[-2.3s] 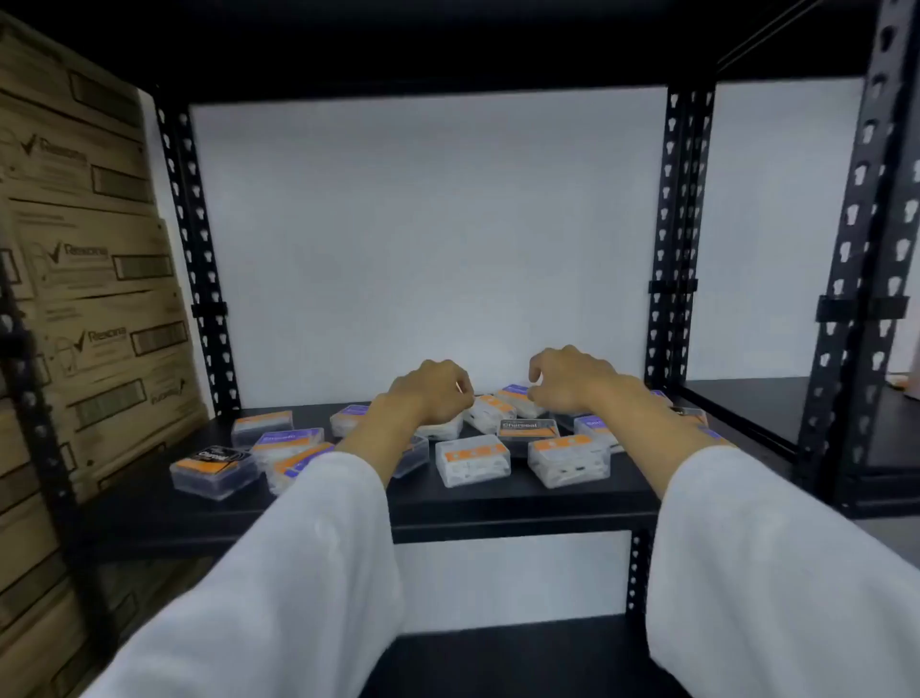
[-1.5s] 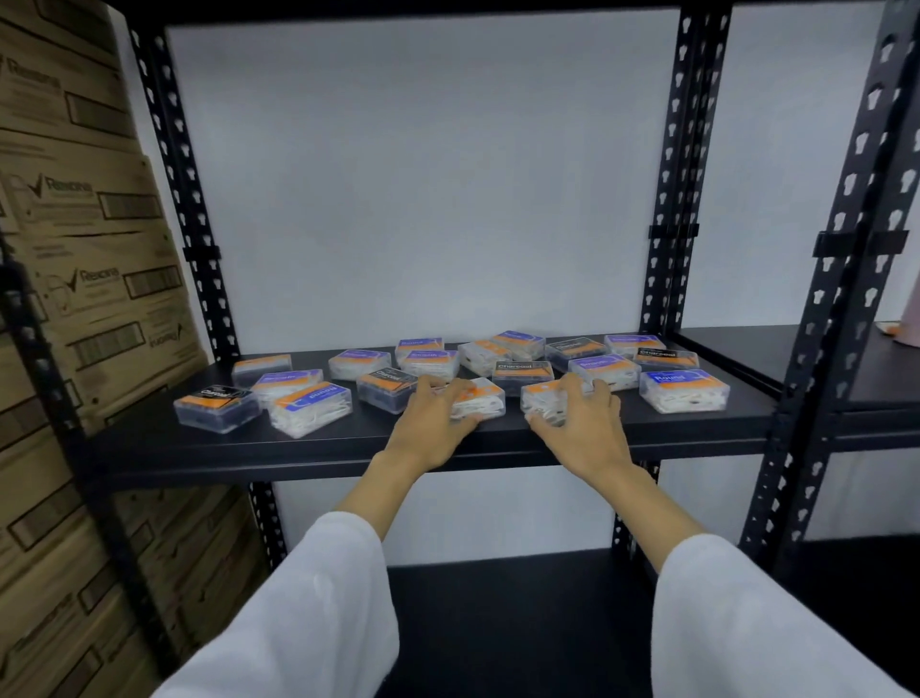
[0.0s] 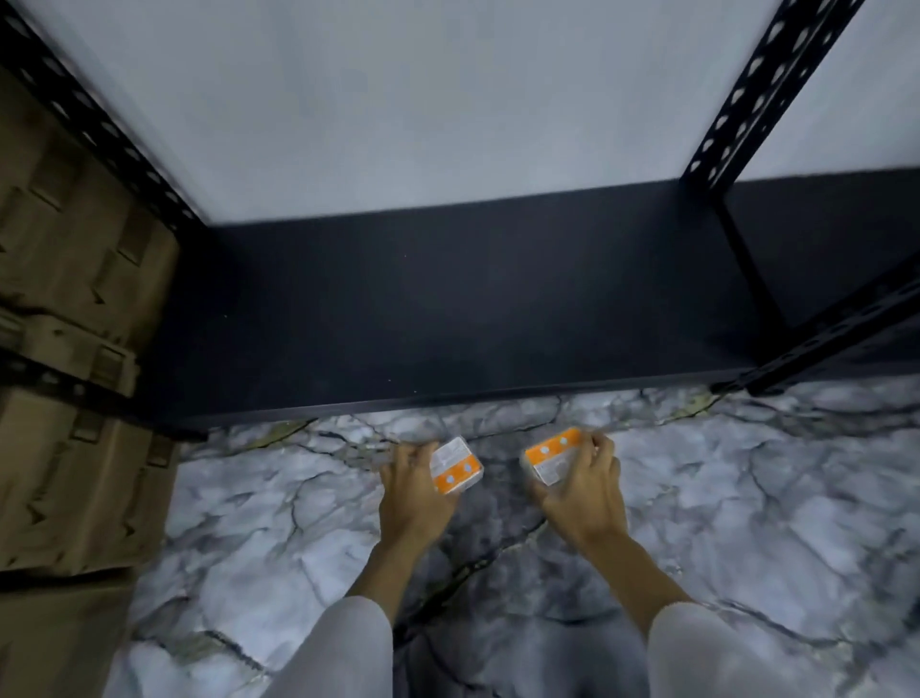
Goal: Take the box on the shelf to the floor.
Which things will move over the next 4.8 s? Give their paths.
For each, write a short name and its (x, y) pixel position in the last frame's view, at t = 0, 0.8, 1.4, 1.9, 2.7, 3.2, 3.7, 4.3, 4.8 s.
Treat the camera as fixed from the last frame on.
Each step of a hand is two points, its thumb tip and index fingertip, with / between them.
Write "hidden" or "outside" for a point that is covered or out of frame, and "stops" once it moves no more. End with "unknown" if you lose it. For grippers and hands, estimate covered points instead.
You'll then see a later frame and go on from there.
white and orange plastic box: (553, 453) (536, 460) (542, 465) (542, 465) (542, 465) (542, 465) (542, 465) (542, 465) hidden
blue and orange Round box: hidden hidden hidden hidden hidden hidden (190, 249) (514, 456) (547, 457)
black and orange Charcoal box: hidden hidden hidden hidden hidden hidden (599, 204) (618, 449) (604, 452)
left hand: (458, 483)/(439, 439) (463, 491)/(459, 439) (446, 412)/(458, 408) unknown
right hand: (522, 469)/(582, 432) (515, 483)/(569, 439) (585, 418)/(577, 412) unknown

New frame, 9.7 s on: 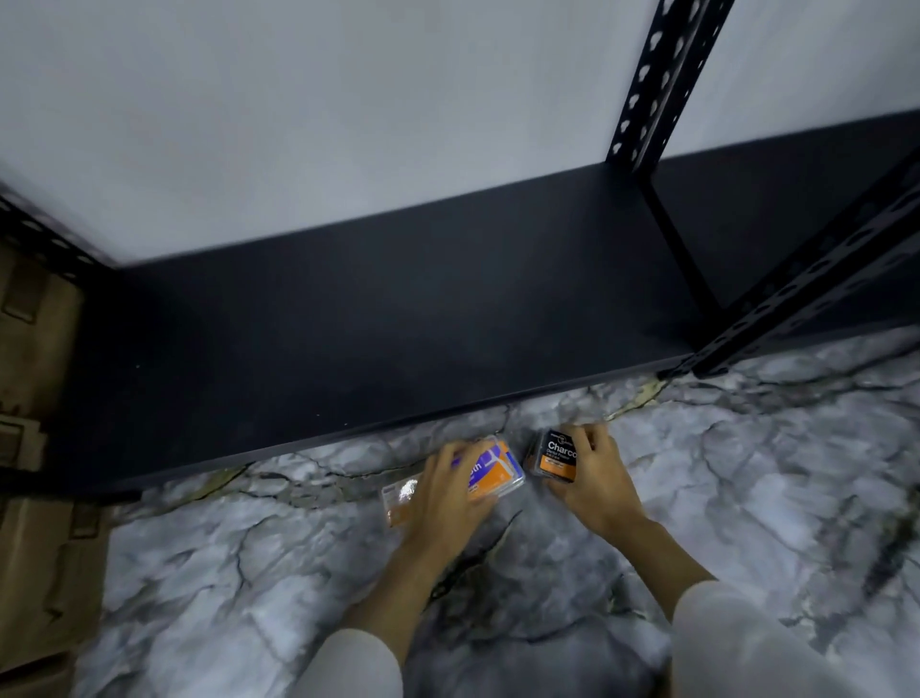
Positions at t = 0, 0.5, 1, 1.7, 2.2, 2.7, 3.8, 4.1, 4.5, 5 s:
black and orange Charcoal box: hidden hidden hidden hidden hidden hidden (171, 543) (309, 533) (334, 532) (346, 521)
purple and orange Smooth box: hidden hidden hidden hidden hidden hidden (331, 498) (404, 476) (384, 488) (389, 490)
left hand: (496, 493)/(488, 433) (475, 457)/(468, 422) (137, 293)/(233, 291) unknown
right hand: (546, 479)/(562, 430) (551, 451)/(558, 402) (522, 258)/(522, 234) unknown

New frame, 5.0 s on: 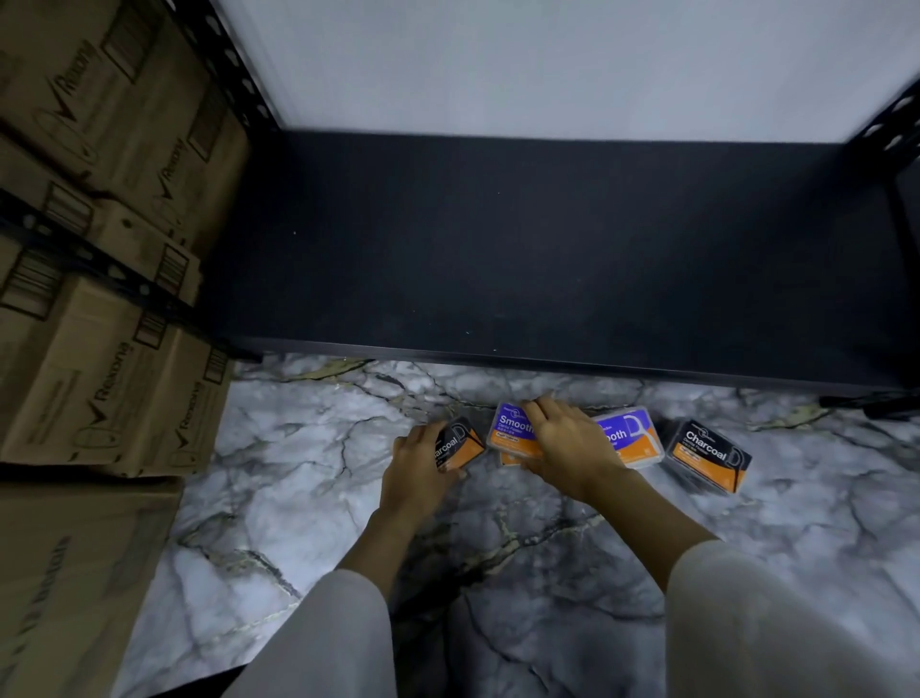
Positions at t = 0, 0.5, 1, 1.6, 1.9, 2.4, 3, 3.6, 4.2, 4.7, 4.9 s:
purple and orange Smooth box: hidden hidden hidden hidden hidden hidden hidden hidden outside (652, 434) (636, 439)
blue and orange Round box: hidden hidden hidden hidden hidden hidden hidden hidden hidden (807, 444) (757, 437)
left hand: (464, 471)/(444, 420) (459, 425)/(454, 398) (659, 258)/(643, 242) unknown
right hand: (513, 455)/(519, 394) (531, 420)/(530, 391) outside unknown

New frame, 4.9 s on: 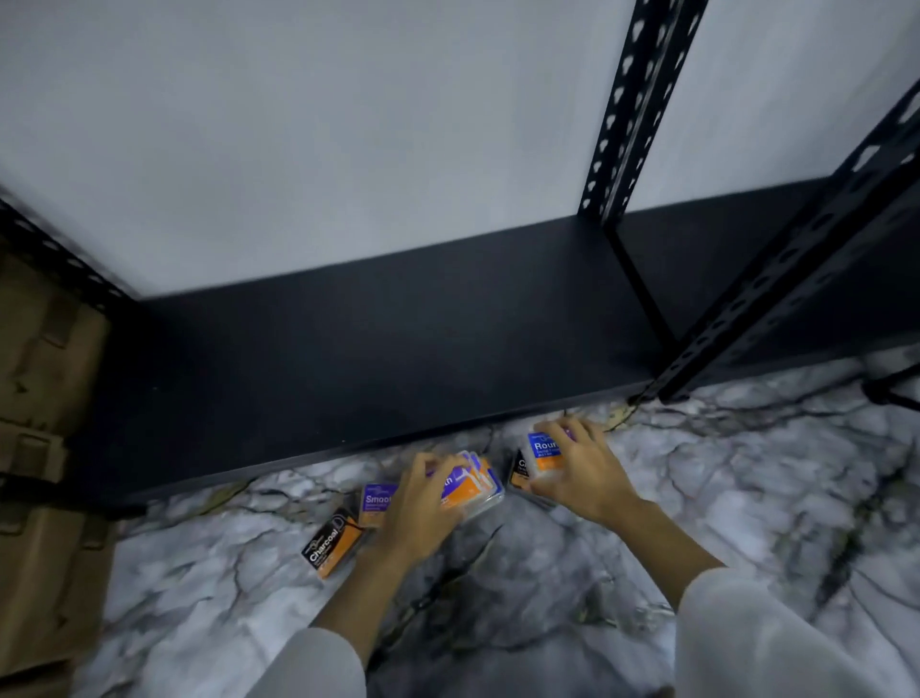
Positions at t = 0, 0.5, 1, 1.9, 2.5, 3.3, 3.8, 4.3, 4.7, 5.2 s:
blue and orange Round box: (546, 450) (532, 466) (541, 472) stops
white and orange plastic box: outside outside outside outside outside hidden hidden hidden hidden (258, 491)
black and orange Charcoal box: outside outside outside outside outside hidden hidden hidden hidden (400, 441)
left hand: (470, 504)/(461, 454) (466, 508)/(460, 454) (404, 458)/(411, 444) unknown
right hand: (523, 479)/(538, 422) (514, 490)/(528, 432) (520, 432)/(514, 410) unknown

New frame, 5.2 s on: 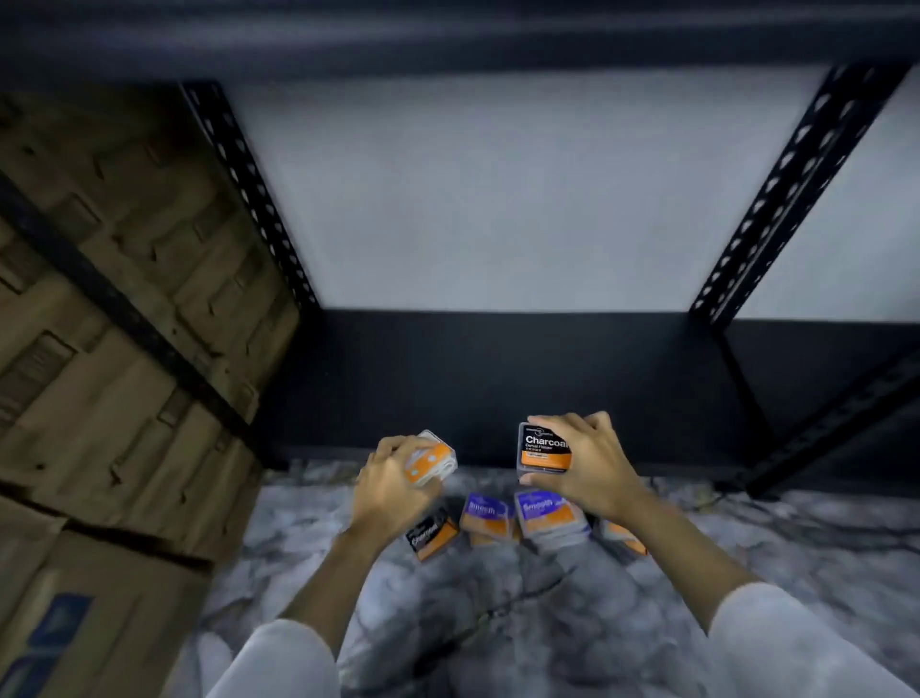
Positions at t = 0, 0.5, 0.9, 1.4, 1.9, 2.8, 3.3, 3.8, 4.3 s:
white and orange plastic box: (428, 459) (421, 527) (438, 523) (436, 517) (423, 558) stops
black and orange Charcoal box: (545, 448) (469, 493) (473, 501) (475, 502) (477, 531) stops
left hand: (439, 485)/(437, 451) (431, 545)/(422, 515) (446, 540)/(438, 506) (434, 523)/(432, 502) (372, 414)/(384, 414) outside outside outside outside
right hand: (514, 479)/(526, 415) (453, 513)/(461, 465) (464, 517)/(466, 472) (466, 511)/(468, 472) (469, 416)/(469, 405) outside outside outside outside

